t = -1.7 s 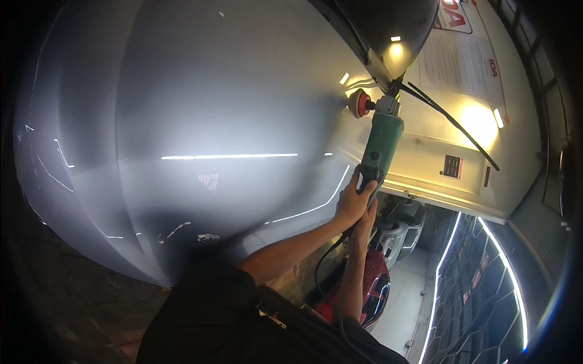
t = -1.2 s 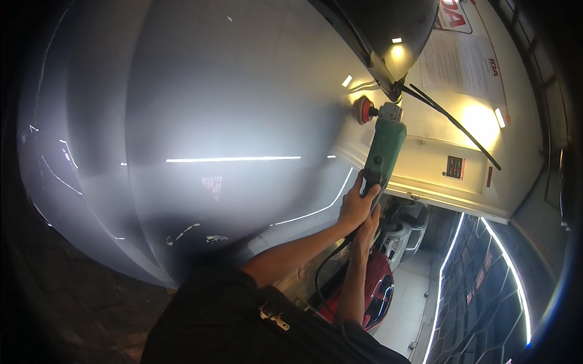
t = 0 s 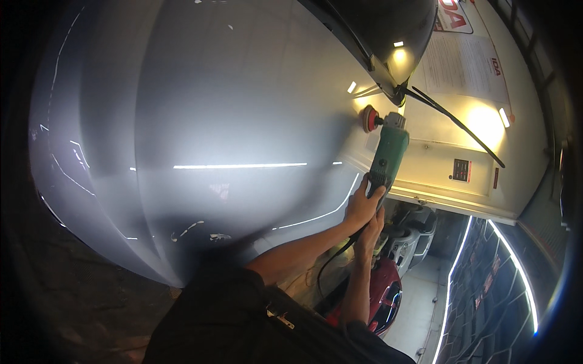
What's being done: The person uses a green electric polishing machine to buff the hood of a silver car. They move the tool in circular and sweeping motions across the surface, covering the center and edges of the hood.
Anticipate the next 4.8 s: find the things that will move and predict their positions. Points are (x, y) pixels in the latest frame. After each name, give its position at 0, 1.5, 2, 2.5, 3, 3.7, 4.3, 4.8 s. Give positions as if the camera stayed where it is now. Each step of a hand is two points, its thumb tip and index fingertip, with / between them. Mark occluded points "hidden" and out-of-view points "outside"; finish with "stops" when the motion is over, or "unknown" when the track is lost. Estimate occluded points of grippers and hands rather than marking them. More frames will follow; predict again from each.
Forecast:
green electric polisher: (389, 155) (366, 160) (374, 183) (371, 189) (368, 168) (370, 116) (374, 182) (322, 172)
left hand: (383, 188)/(365, 174) (356, 219)/(335, 193) (360, 225)/(345, 207) (357, 232)/(341, 213) (354, 223)/(335, 197) (366, 175)/(346, 154) (360, 222)/(342, 204) (340, 204)/(300, 148)
right hand: (371, 207)/(370, 197) (345, 238)/(351, 221) (349, 242)/(351, 231) (344, 249)/(345, 239) (344, 240)/(347, 227) (357, 195)/(356, 183) (348, 237)/(347, 229) (304, 257)/(311, 231)

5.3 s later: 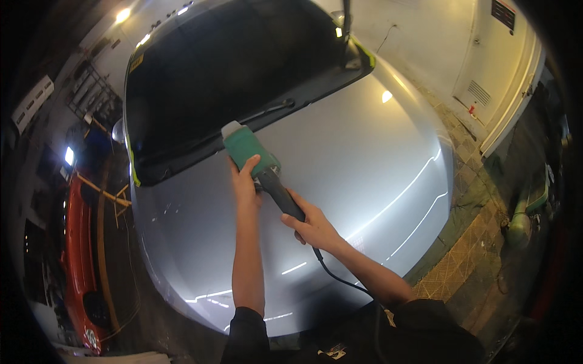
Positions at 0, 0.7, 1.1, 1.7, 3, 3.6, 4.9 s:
green electric polisher: (250, 153) (345, 165) (309, 243) (273, 311) (265, 319) (307, 316) (348, 317)
left hand: (258, 157)/(240, 147) (358, 177)/(327, 150) (326, 263)/(286, 231) (288, 327)/(249, 310) (274, 336)/(265, 317) (314, 336)/(303, 314) (355, 336)/(345, 313)
right hand: (283, 218)/(287, 192) (348, 246)/(360, 221) (317, 299)/(321, 295) (300, 351)/(303, 338) (280, 357)/(288, 346) (308, 349)/(329, 332) (330, 349)/(350, 335)

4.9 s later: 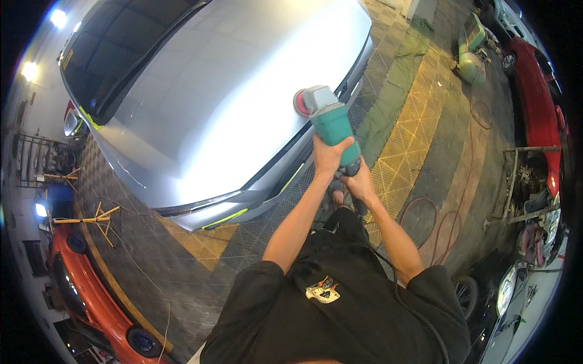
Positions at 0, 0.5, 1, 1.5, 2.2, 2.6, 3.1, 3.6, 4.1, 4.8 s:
green electric polisher: (333, 130) (303, 166) (269, 184) (195, 151) (296, 179) (294, 151) (204, 140) (208, 102) (285, 73) (229, 151)
left hand: (351, 140)/(328, 129) (322, 174)/(300, 164) (282, 188)/(263, 182) (205, 147)/(205, 147) (309, 180)/(289, 179) (308, 154)/(288, 154) (212, 136)/(213, 136) (219, 94)/(222, 98) (304, 79)/(292, 83) (254, 154)/(245, 153)
right hand: (340, 179)/(350, 158) (323, 207)/(335, 179) (303, 215)/(310, 180) (242, 179)/(242, 157) (332, 204)/(331, 170) (326, 184)/(327, 154) (257, 162)/(253, 134) (254, 130)/(254, 111) (310, 122)/(313, 108) (274, 182)/(276, 155)

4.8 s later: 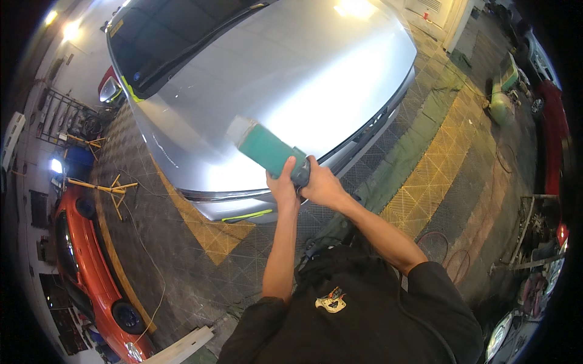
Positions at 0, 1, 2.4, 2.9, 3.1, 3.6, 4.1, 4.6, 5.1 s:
green electric polisher: (268, 150) (268, 168) (318, 145) (278, 167) (298, 144) (365, 106) (360, 131) (342, 151) (301, 197)
left hand: (292, 158)/(282, 155) (289, 169)/(278, 164) (337, 155)/(324, 146) (299, 169)/(288, 161) (318, 148)/(307, 142) (380, 116)/(368, 112) (379, 144)/(358, 134) (360, 163)/(340, 153) (322, 202)/(306, 191)
right hand: (305, 188)/(311, 163) (306, 208)/(312, 179) (333, 197)/(338, 190) (313, 207)/(319, 197) (327, 190)/(334, 183) (369, 159)/(371, 162) (365, 183)/(367, 185) (352, 202)/(356, 197) (332, 232)/(337, 218)

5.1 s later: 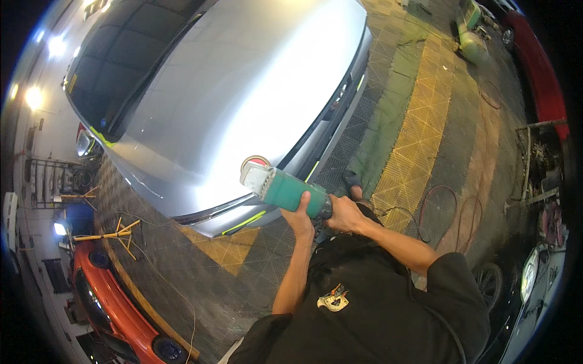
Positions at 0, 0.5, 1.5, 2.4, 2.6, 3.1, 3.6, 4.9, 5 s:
green electric polisher: (287, 191) (329, 102) (296, 198) (336, 125) (285, 175) (297, 160) (310, 143) (265, 178) (274, 167)
left hand: (308, 191)/(290, 184) (352, 107)/(332, 103) (314, 199)/(297, 193) (359, 142)/(329, 141) (311, 181)/(287, 178) (321, 168)/(299, 166) (334, 151)/(310, 150) (284, 175)/(269, 172) (289, 170)/(273, 167)
right hand: (328, 217)/(330, 202) (356, 149)/(359, 146) (332, 221)/(333, 202) (354, 173)/(354, 174) (321, 203)/(323, 191) (325, 194)/(331, 182) (337, 179)/(342, 170) (316, 206)/(319, 191) (319, 201)/(322, 188)

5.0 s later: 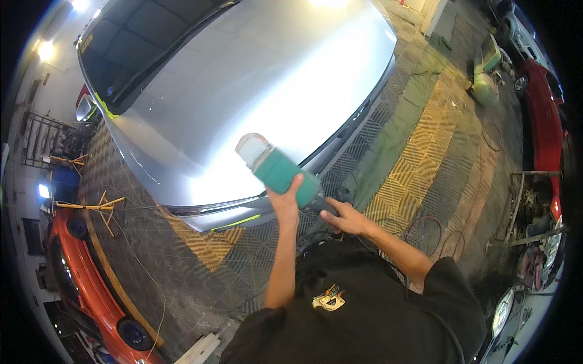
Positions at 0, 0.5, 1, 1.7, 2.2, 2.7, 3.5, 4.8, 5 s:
green electric polisher: (281, 173) (338, 129) (254, 175) (335, 102) (252, 139) (237, 158) (198, 139) (276, 128) (246, 170)
left hand: (296, 179)/(279, 173) (354, 159)/(337, 154) (268, 203)/(301, 196) (346, 128)/(344, 132) (268, 164)/(289, 163) (256, 182)/(277, 173) (211, 153)/(239, 142) (290, 157)/(298, 156) (263, 191)/(281, 184)
right hand: (320, 215)/(323, 202) (354, 172)/(346, 184) (291, 208)/(298, 195) (353, 146)/(345, 153) (284, 177)/(297, 171) (273, 189)/(289, 178) (233, 154)/(255, 154) (308, 172)/(309, 176) (284, 200)/(296, 186)

